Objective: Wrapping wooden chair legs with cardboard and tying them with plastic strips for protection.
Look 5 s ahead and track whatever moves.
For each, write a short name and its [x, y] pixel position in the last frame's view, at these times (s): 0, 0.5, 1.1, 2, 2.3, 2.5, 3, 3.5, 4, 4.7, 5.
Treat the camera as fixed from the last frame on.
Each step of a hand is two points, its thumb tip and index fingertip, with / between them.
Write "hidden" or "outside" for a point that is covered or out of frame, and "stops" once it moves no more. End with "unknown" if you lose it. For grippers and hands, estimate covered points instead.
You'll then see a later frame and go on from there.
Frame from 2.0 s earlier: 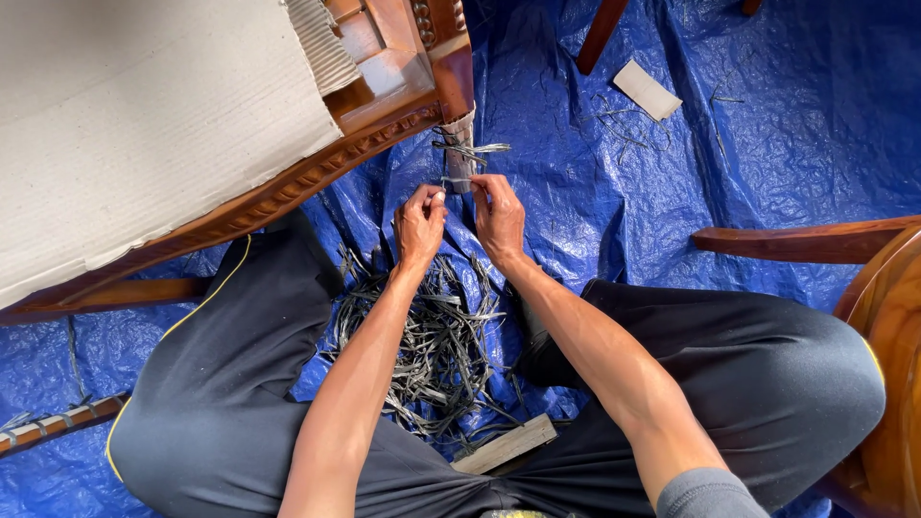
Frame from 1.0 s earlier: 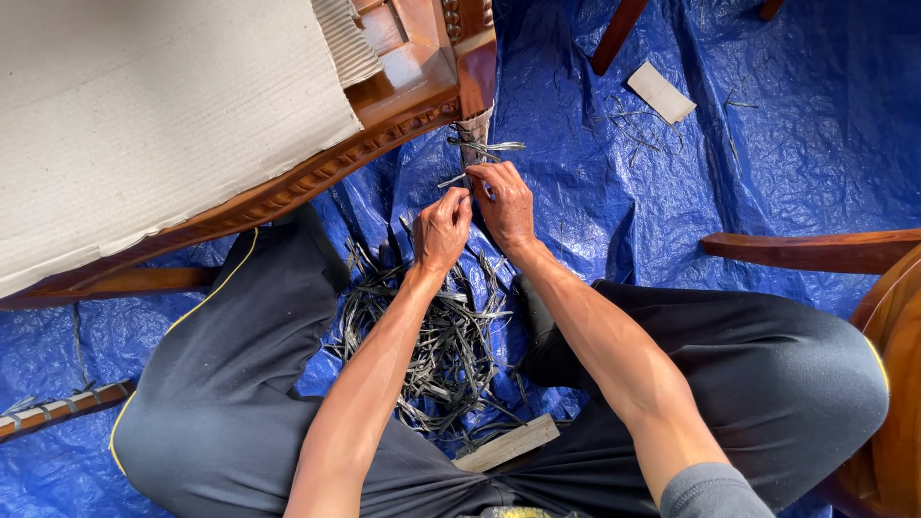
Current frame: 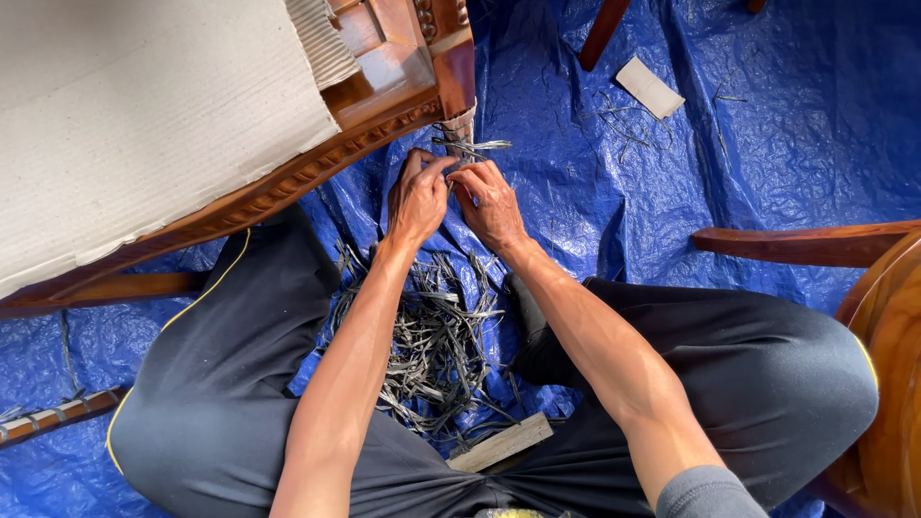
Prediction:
left hand: [433, 169]/[446, 159] [454, 169]/[450, 172] [448, 165]/[447, 168] [417, 155]/[413, 154] [417, 156]/[419, 154] [423, 154]/[421, 154] [437, 159]/[429, 155] [448, 162]/[445, 168] [449, 164]/[456, 172] [448, 168]/[445, 173] [449, 171]/[445, 167]
right hand: [459, 188]/[451, 176] [467, 183]/[466, 173] [464, 178]/[470, 173] [490, 173]/[495, 177] [462, 167]/[467, 165] [471, 163]/[472, 169] [470, 167]/[471, 178] [457, 180]/[454, 185] [451, 177]/[447, 179] [456, 172]/[454, 168] [460, 166]/[452, 170]

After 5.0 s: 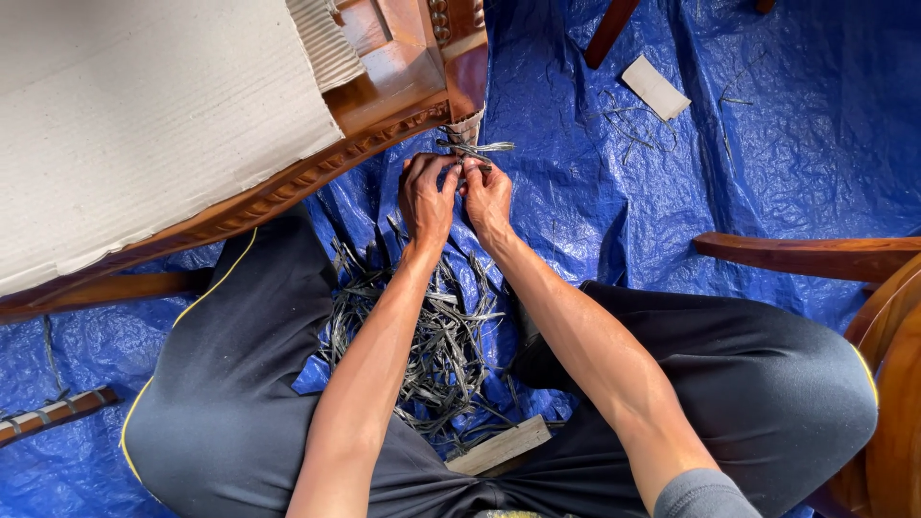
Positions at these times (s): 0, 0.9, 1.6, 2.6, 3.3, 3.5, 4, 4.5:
gray plastic tying strip: [462, 163] [440, 186] stops
left hand: [457, 165]/[453, 160] [413, 214]/[400, 200] [437, 294]/[425, 283] outside [262, 488]/[240, 502] [247, 469]/[235, 485] [258, 457]/[248, 478] [317, 414]/[305, 410]
right hand: [467, 158]/[458, 162] [541, 134]/[553, 128] [539, 347]/[547, 328] [428, 504]/[430, 483] [476, 242]/[480, 223] [475, 226]/[479, 199] [455, 250]/[471, 228] [421, 327]/[439, 291]

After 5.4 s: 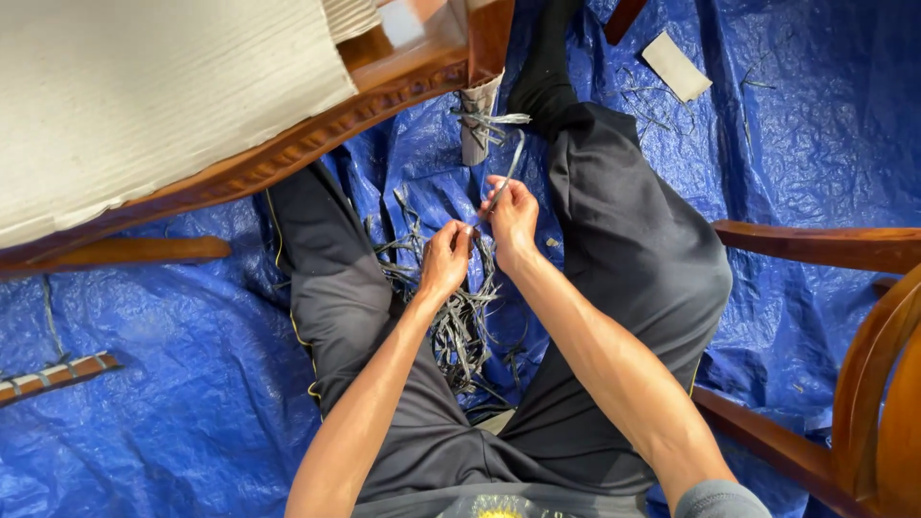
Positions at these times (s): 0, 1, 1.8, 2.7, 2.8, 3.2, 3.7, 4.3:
gray plastic tying strip: [504, 180] [483, 149] [466, 168] [472, 177] [470, 175] [475, 169] [477, 173] [481, 153]
left hand: [467, 226]/[472, 236] [452, 144]/[461, 135] [453, 180]/[457, 178] [470, 191]/[470, 190] [465, 185]/[464, 188] [465, 167]/[470, 158] [475, 169]/[478, 182] [438, 141]/[436, 143]
right hand: [498, 181]/[488, 177] [503, 134]/[505, 128] [479, 181]/[484, 175] [482, 189]/[472, 169] [478, 188]/[472, 172] [476, 184]/[476, 171] [482, 178]/[485, 168] [516, 157]/[514, 165]

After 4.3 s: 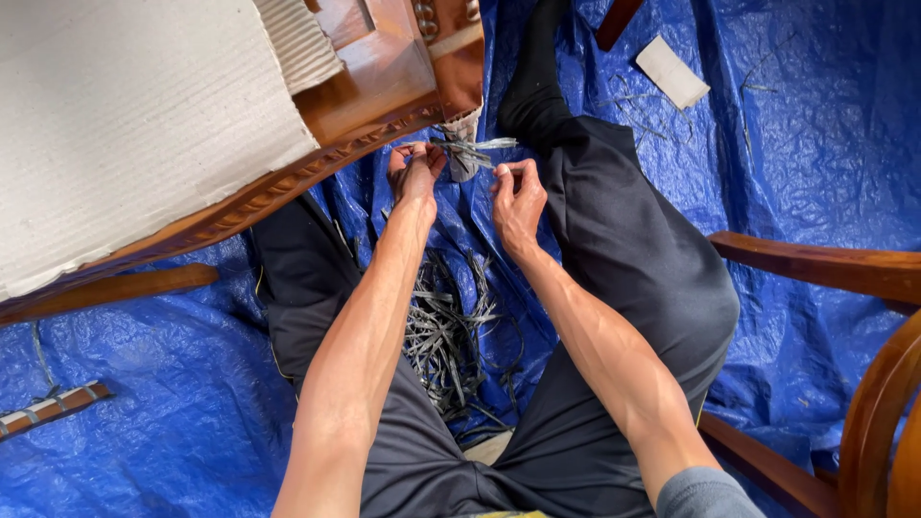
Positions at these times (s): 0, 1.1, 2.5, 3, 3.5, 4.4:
gray plastic tying strip: [469, 160] [464, 161] [467, 170] [466, 170] [465, 169] [454, 130]
left hand: [424, 145]/[423, 147] [438, 150]/[434, 149] [462, 164]/[463, 169] [456, 166]/[449, 164] [455, 167]/[453, 162] [424, 283]/[413, 266]
right hand: [504, 166]/[502, 174] [481, 164]/[485, 171] [472, 169]/[469, 171] [472, 168]/[464, 170] [475, 165]/[469, 171] [488, 234]/[492, 230]

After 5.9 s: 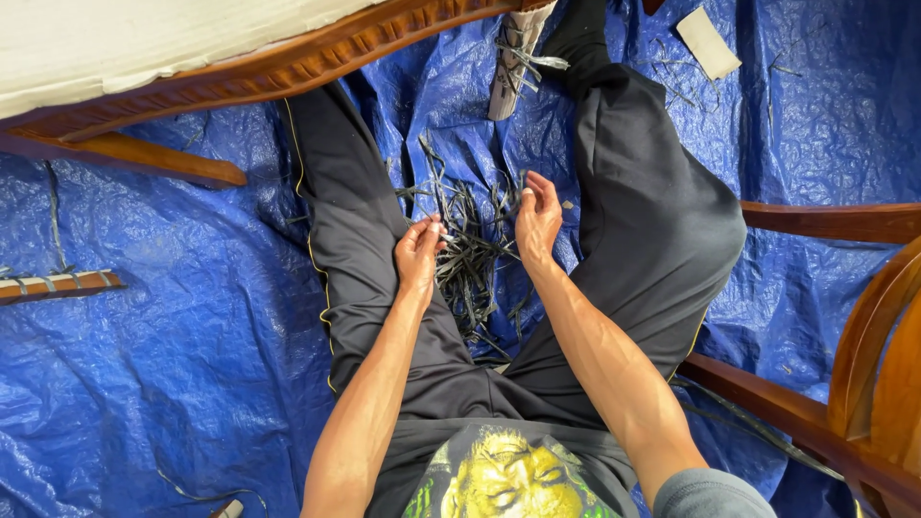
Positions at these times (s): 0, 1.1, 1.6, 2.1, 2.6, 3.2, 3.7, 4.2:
gray plastic tying strip: [445, 235] [429, 214] [425, 214] [425, 220] [437, 214] [538, 121] [519, 145] [508, 139]
left hand: [437, 224]/[438, 214] [444, 224]/[446, 225] [440, 222]/[441, 224] [434, 220]/[436, 224] [428, 209]/[430, 215] [480, 127]/[482, 117] [491, 126]/[502, 111] [485, 138]/[484, 140]
right hand: [527, 190]/[530, 176] [452, 222]/[458, 229] [451, 229]/[456, 231] [453, 226]/[459, 231] [465, 213]/[465, 220] [558, 127]/[552, 124] [537, 119]/[536, 119] [530, 148]/[530, 142]

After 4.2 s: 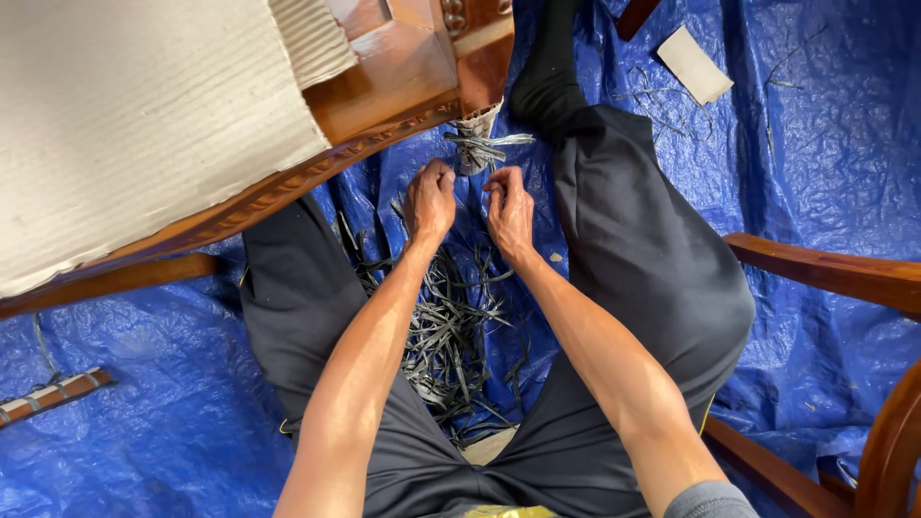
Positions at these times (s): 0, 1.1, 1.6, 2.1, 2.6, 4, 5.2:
gray plastic tying strip: [473, 173] [453, 193] [471, 179] [478, 181] [468, 160] [468, 155] [476, 173]
left hand: [448, 174]/[447, 175] [466, 210]/[466, 208] [460, 172]/[466, 163] [469, 168]/[463, 172] [454, 160]/[453, 164] [433, 138]/[433, 144] [464, 159]/[462, 162]
right hand: [499, 182]/[498, 175] [477, 199]/[463, 171] [478, 194]/[467, 172] [489, 195]/[481, 172] [478, 176]/[483, 170] [485, 158]/[490, 165] [458, 175]/[453, 184]

